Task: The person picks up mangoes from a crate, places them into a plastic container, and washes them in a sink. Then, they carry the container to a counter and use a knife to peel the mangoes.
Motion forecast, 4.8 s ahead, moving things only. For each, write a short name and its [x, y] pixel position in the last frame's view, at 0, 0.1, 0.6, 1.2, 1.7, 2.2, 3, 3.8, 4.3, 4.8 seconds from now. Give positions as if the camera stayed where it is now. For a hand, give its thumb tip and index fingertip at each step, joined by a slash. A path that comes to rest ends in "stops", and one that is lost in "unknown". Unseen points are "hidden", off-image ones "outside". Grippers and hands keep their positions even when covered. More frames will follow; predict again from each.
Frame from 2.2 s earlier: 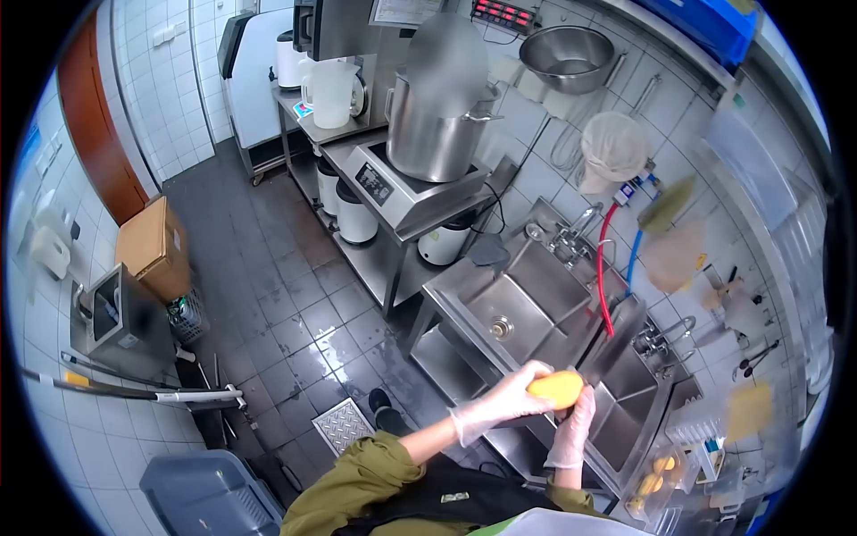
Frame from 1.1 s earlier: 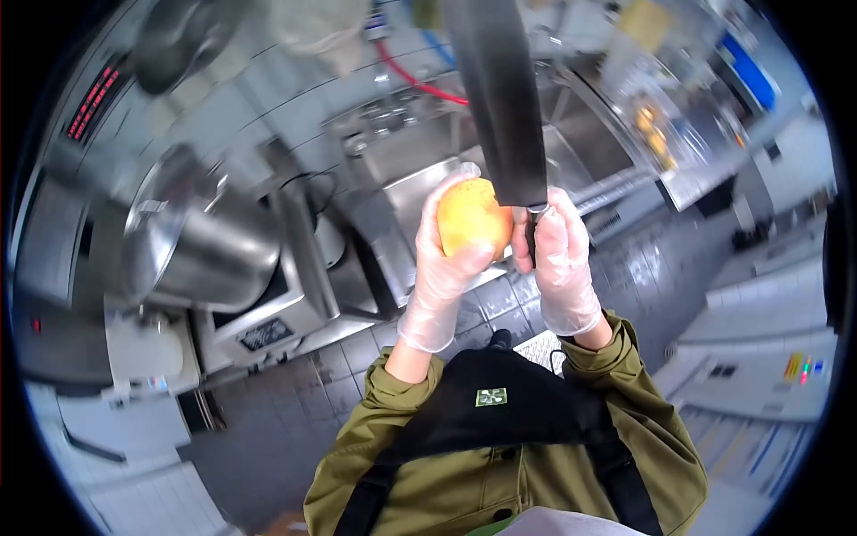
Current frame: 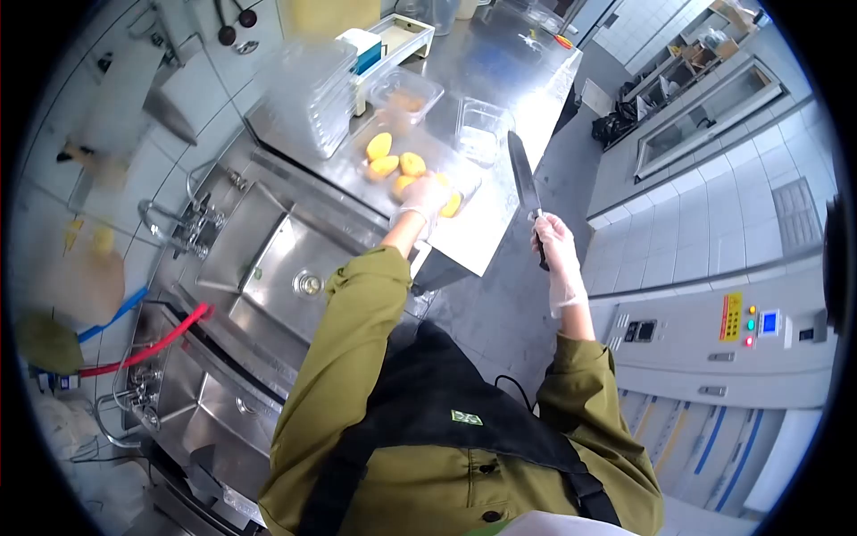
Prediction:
large black-handled knife: [526, 190] [521, 167] [495, 143] [501, 140] stops
long clear plastic tub: [406, 174] [406, 174] [410, 180] [308, 245] [285, 286] [297, 292] [263, 280] stops
large orange-blushed mango: [437, 184] [435, 181] [428, 180] [331, 241] [303, 280] [314, 292] [300, 291] [286, 298] [310, 298] [316, 295]
large yellow mango: [403, 188] [403, 188] [403, 188] [300, 266] [284, 298] [298, 305] [282, 299] stops
large golden mango: [450, 204] [450, 204] [450, 204] [341, 275] [312, 300] [324, 312] [312, 306] [312, 306] [312, 306] [300, 303]
small yellow mango: [379, 146] [379, 146] [379, 146] [260, 220] [254, 271] [273, 277] [264, 271] stops
small orange-yellow mango: [383, 166] [383, 166] [383, 166] [272, 243] [262, 287] [277, 290] [263, 283] stops
small greenish-yellow mango: [412, 165] [412, 165] [412, 165] [297, 231] [280, 276] [296, 285] [282, 277] stops
left hand: [448, 190]/[433, 179] [448, 188]/[435, 184] [403, 209]/[396, 204] [310, 281]/[308, 275] [288, 313]/[286, 310] [298, 315]/[294, 316] [295, 303]/[286, 304] [264, 280]/[271, 280] [286, 291]/[298, 294] [322, 300]/[316, 303]
right hand: [538, 216]/[531, 220] [533, 175]/[528, 180] [507, 140]/[507, 136] [228, 195]/[223, 188] [205, 206]/[203, 198] [277, 240]/[278, 236] [300, 297]/[301, 285] [260, 278]/[266, 292] [291, 293]/[299, 292] [297, 280]/[304, 282]

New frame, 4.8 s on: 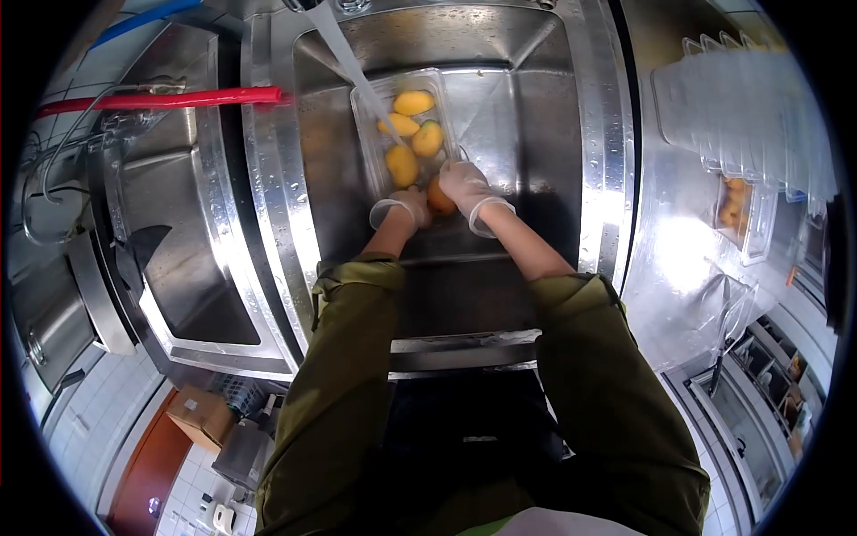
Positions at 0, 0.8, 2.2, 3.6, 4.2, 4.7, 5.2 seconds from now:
large golden mango: [417, 195] [404, 170] [412, 206] stops
small yellow mango: [414, 102] [414, 102] [414, 105] [405, 146] [424, 135] [408, 127] [417, 119]
small orange-yellow mango: [398, 125] [398, 125] [398, 125] [390, 164] [399, 154] [389, 157] [406, 139]
left hand: [441, 208]/[428, 195] [395, 123]/[396, 128] [419, 154]/[406, 147] [382, 136]/[394, 137] [384, 130]/[399, 132] [383, 135]/[384, 137] [397, 136]/[395, 134]
right hand: [445, 167]/[447, 173] [402, 128]/[384, 133] [418, 133]/[414, 128] [390, 124]/[389, 131] [415, 114]/[412, 122] [392, 128]/[406, 122] [413, 105]/[420, 96]

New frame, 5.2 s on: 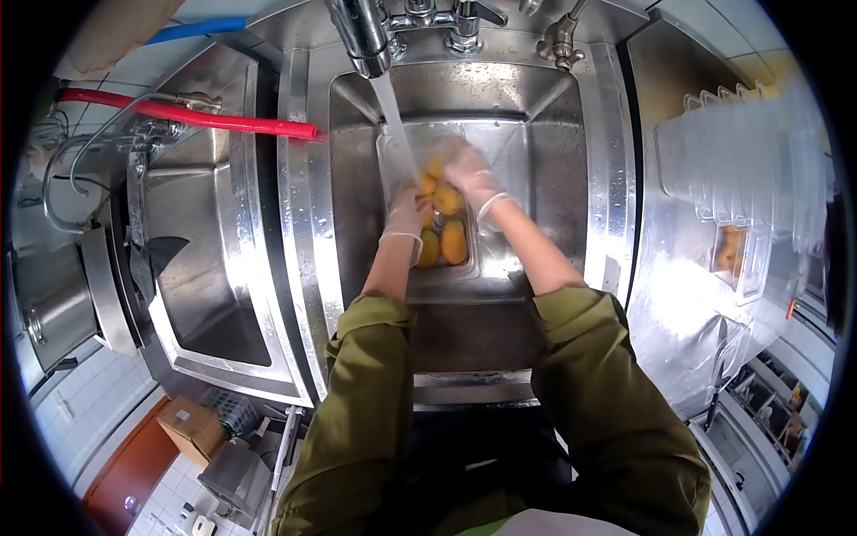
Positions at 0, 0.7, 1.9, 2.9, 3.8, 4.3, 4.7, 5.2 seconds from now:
long clear plastic tub: [431, 201] [431, 201] [457, 227] [525, 303] [552, 376] [534, 377] [654, 396] [681, 404]
large orange-blushed mango: [454, 241] [454, 241] [480, 225] [533, 244] [567, 304] [582, 335] [658, 394] [681, 384]
large yellow mango: hidden hidden [443, 227] hidden hidden [548, 236] [643, 340] [659, 332]
large golden mango: [427, 248] [427, 248] [457, 269] [533, 366] [541, 407] [545, 426] [618, 423] [662, 420]
small yellow mango: [437, 166] [437, 154] [451, 167] [425, 170] [446, 196] [542, 206] [724, 355] [721, 352]
small orange-yellow mango: [424, 184] [424, 183] hidden hidden hidden hidden [688, 338] [706, 389]
small greenish-yellow mango: [446, 198] [446, 198] [463, 194] [481, 188] hidden hidden [686, 350] [695, 351]
left hand: [416, 181]/[415, 178] [409, 196]/[418, 193] [444, 161]/[436, 152] [507, 194]/[415, 168] [551, 215]/[472, 159] [583, 243]/[508, 168] [640, 373]/[631, 302] [631, 366]/[632, 338]
right hand: [436, 154]/[442, 145] [487, 1]/[498, 9] [500, 235]/[499, 233] [558, 311]/[558, 287] [430, 371]/[504, 322] [623, 417]/[623, 386] [653, 431]/[651, 428] [713, 426]/[725, 415]

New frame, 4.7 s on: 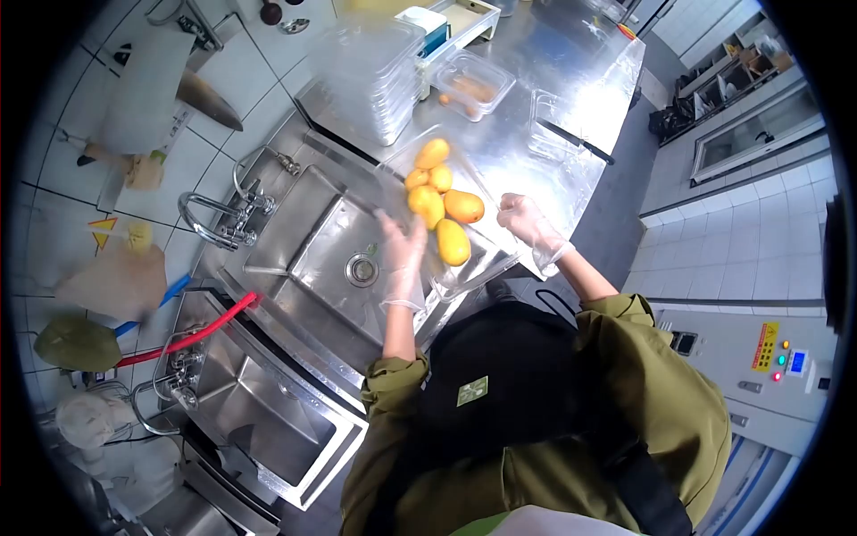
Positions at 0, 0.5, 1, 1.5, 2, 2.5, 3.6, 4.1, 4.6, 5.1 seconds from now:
large black-handled knife: [573, 139] [573, 139] [563, 140] [556, 88] [564, 123] [569, 86] [594, 69] [581, 79] [562, 108] [583, 123]
long clear plastic tub: [446, 212] [516, 188] stops
large orange-blushed mango: [463, 206] [515, 183] stops
large yellow mango: [426, 205] [463, 186] [475, 200] [493, 199] [535, 186] [581, 139] [609, 117] [604, 121] [591, 124] [572, 124]
large golden mango: [453, 243] [531, 208] stops
small yellow mango: [433, 154] [483, 144] stops
small orange-yellow mango: [416, 178] [494, 167] stops
small greenish-yellow mango: [439, 178] [487, 165] stops
small empty clear container: [552, 127] [552, 127] [552, 127] [549, 124] [552, 145] stops
left hand: [418, 217]/[382, 207] [471, 217]/[446, 209] [492, 194]/[467, 185] [513, 182]/[485, 186] [534, 177]/[521, 167] [604, 128]/[569, 120] [636, 108]/[598, 98] [627, 107]/[595, 100] [607, 104]/[581, 103] [589, 105]/[569, 108]
right hand: [502, 218]/[502, 219] [582, 156]/[580, 141] [593, 157]/[582, 149] [575, 109]/[575, 106] [591, 149]/[592, 148] [616, 101]/[605, 114] [644, 87]/[629, 103] [634, 96]/[625, 113] [621, 118]/[618, 120] [626, 119]/[621, 118]

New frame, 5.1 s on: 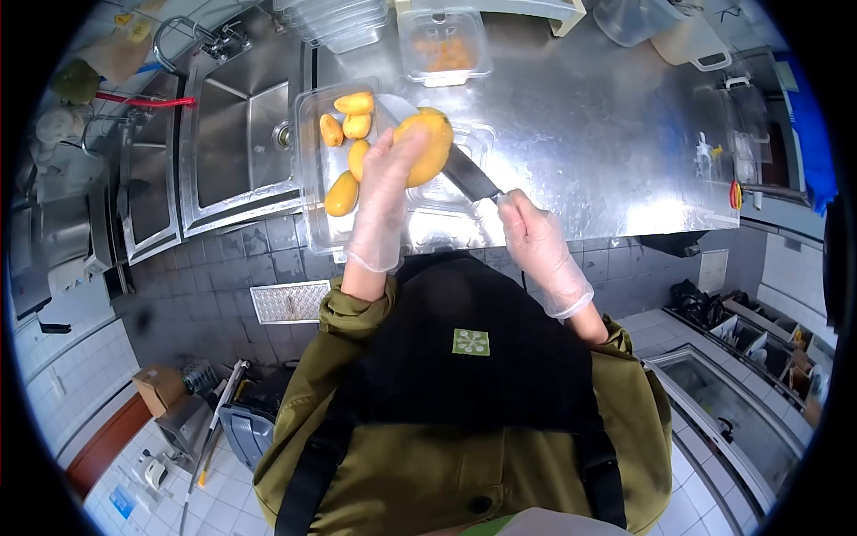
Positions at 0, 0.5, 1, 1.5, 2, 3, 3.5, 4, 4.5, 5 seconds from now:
large black-handled knife: [453, 161] [446, 150] [439, 157] [437, 164] [423, 158] [419, 196] hidden hidden hidden hidden
large yellow mango: [422, 146] [435, 135] [425, 126] [422, 132] [426, 142] [427, 172] [364, 204] [366, 203] [367, 204] [337, 208]
left hand: [425, 134]/[423, 123] [426, 118]/[435, 117] [400, 106]/[429, 103] [393, 115]/[426, 112] [407, 122]/[430, 121] [409, 143]/[443, 151] [379, 193]/[356, 183] [379, 195]/[357, 184] [379, 195]/[358, 187] [318, 190]/[345, 182]
right hand: [503, 206]/[504, 200] [484, 192]/[490, 189] [473, 199]/[479, 199] [469, 202]/[473, 200] [465, 197]/[469, 201] [482, 213]/[495, 244] [657, 74]/[632, 62] [702, 118]/[694, 108] [711, 126]/[705, 114] [714, 71]/[686, 49]

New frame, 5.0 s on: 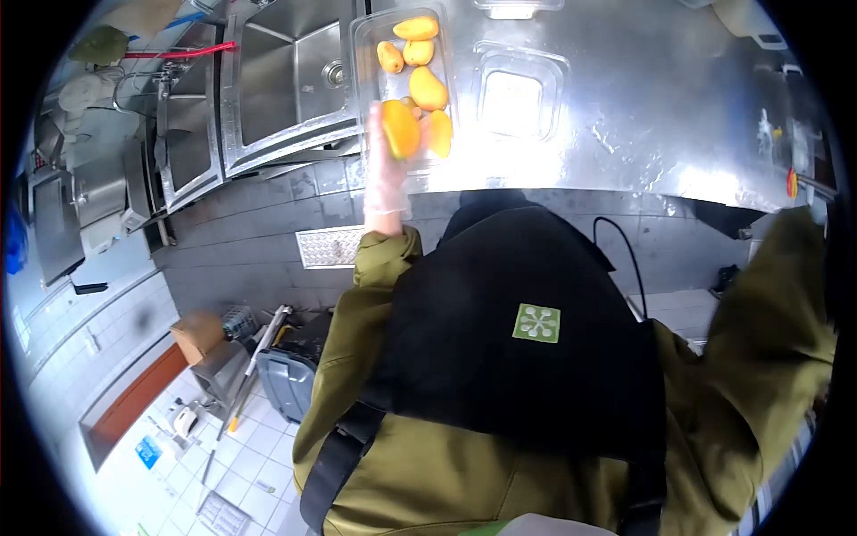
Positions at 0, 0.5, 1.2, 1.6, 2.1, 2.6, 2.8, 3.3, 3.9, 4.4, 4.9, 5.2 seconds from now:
large black-handled knife: hidden [574, 36] [590, 10] [553, 10] [538, 45] [532, 32] [529, 33] [550, 21] [535, 57] [516, 53] [502, 54] [509, 79]
large yellow mango: [399, 129] [463, 86] [542, 84] [532, 81] [480, 27] [508, 59] [512, 60] [536, 57] [522, 51] [525, 56] [535, 55] [520, 40]
left hand: [378, 107]/[407, 103] [443, 86]/[477, 66] [572, 114]/[520, 45] [564, 102]/[508, 45] [476, 11]/outside [515, 58]/[494, 27] [519, 50]/[507, 29] [547, 57]/[525, 31] [529, 47]/[503, 33] [527, 51]/[500, 41] [526, 42]/[525, 41] [508, 29]/[525, 37]

